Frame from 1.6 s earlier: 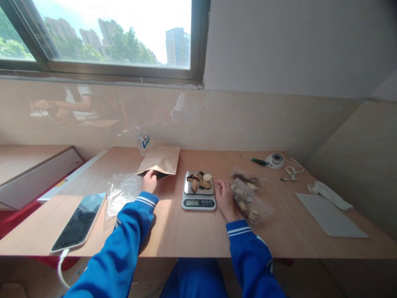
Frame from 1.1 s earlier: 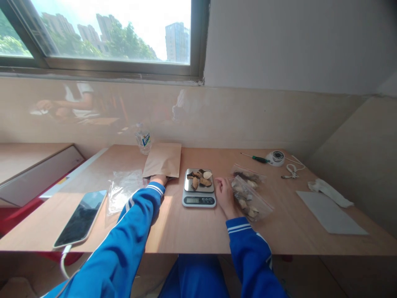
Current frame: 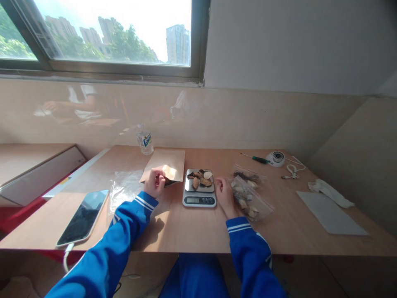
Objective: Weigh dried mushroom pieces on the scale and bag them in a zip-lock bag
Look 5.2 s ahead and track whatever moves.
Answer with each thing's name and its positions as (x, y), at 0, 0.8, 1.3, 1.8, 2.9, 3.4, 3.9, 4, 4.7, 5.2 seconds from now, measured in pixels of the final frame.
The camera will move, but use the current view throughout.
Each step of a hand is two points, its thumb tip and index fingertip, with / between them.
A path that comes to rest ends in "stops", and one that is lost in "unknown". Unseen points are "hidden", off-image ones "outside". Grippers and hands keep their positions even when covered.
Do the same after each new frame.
left hand: (164, 178)/(164, 177) (184, 175)/(188, 174) (172, 193)/(177, 196) (173, 194)/(178, 198) (158, 191)/(159, 184) (168, 180)/(171, 180) (171, 178)/(173, 181) unknown

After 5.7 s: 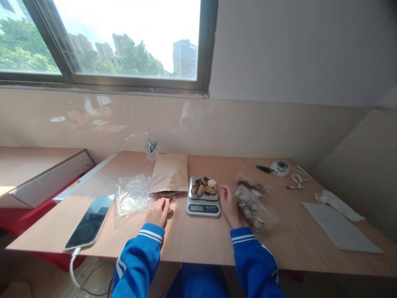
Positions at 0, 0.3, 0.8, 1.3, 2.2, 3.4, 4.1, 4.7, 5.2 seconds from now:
clear zip-lock bag: (135, 194) (135, 194) (135, 194) (135, 194) (135, 194) (135, 194) (135, 194) (131, 204) (132, 203)
small brown dried mushroom slice: hidden hidden (197, 177) (222, 191) (227, 205) stops
left hand: (168, 201)/(169, 207) (168, 201)/(169, 206) (169, 200)/(170, 206) (170, 200)/(171, 204) (175, 205)/(180, 208) (162, 197)/(163, 190) (153, 199)/(147, 198) (146, 206)/(145, 207) (149, 199)/(143, 206)
right hand: (224, 190)/(220, 188) (208, 181)/(203, 177) (198, 178)/(197, 178) (227, 192)/(223, 190) (234, 211)/(226, 210) (235, 209)/(229, 206) (230, 208)/(229, 203) stops

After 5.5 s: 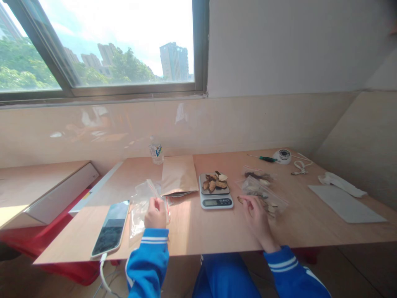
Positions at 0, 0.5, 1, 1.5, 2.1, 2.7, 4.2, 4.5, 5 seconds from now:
clear zip-lock bag: (148, 203) (190, 191) (197, 189) (194, 190) (194, 189) (193, 192) (192, 196) stops
bunch of dried mushroom pieces: (215, 182) (215, 182) (215, 182) (215, 180) (215, 175) (206, 181) (192, 196) stops
left hand: (162, 199)/(163, 206) (197, 198)/(204, 204) (187, 197)/(191, 208) (188, 197)/(194, 207) (190, 197)/(195, 207) (188, 197)/(195, 207) (185, 195)/(191, 206) stops
right hand: (243, 202)/(238, 197) (203, 202)/(198, 199) (220, 181)/(216, 182) (212, 184)/(216, 181) (214, 172)/(211, 171) (201, 172)/(202, 171) (208, 170)/(204, 169) (220, 176)/(216, 172) (224, 169)/(220, 167)

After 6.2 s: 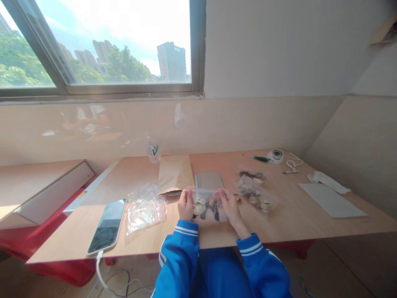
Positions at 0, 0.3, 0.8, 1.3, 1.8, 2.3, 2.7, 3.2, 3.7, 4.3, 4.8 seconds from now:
clear zip-lock bag: (207, 204) (208, 206) (211, 207) (212, 206) (209, 206) (209, 207) (206, 207) (206, 207) (204, 209) (198, 207) (205, 208)
left hand: (190, 190)/(193, 196) (193, 191)/(193, 195) (195, 192)/(193, 194) (195, 192)/(194, 194) (196, 194)/(196, 196) (194, 193)/(193, 195) (196, 194)/(195, 196) (197, 195)/(196, 196) (191, 192)/(192, 193) (182, 192)/(182, 193) (188, 192)/(188, 194)
right hand: (220, 190)/(214, 195) (221, 194)/(218, 195) (225, 195)/(223, 196) (231, 194)/(226, 195) (224, 197)/(222, 197) (222, 195)/(219, 190) (197, 192)/(198, 194) (203, 193)/(203, 197) (204, 195)/(204, 196) (207, 197)/(203, 201) (221, 202)/(212, 201)

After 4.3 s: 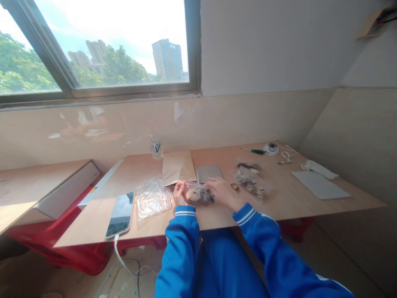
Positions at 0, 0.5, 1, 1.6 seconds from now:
clear zip-lock bag: (200, 195) (206, 195) (251, 171) (251, 171)
bunch of dried mushroom pieces: (200, 196) (206, 197) (252, 173) (252, 173)
small brown dried mushroom slice: (234, 186) (234, 186) (234, 186) (226, 174)
right hand: (208, 186)/(204, 189) (220, 190)/(212, 189) (265, 164)/(264, 158) (228, 171)/(221, 171)

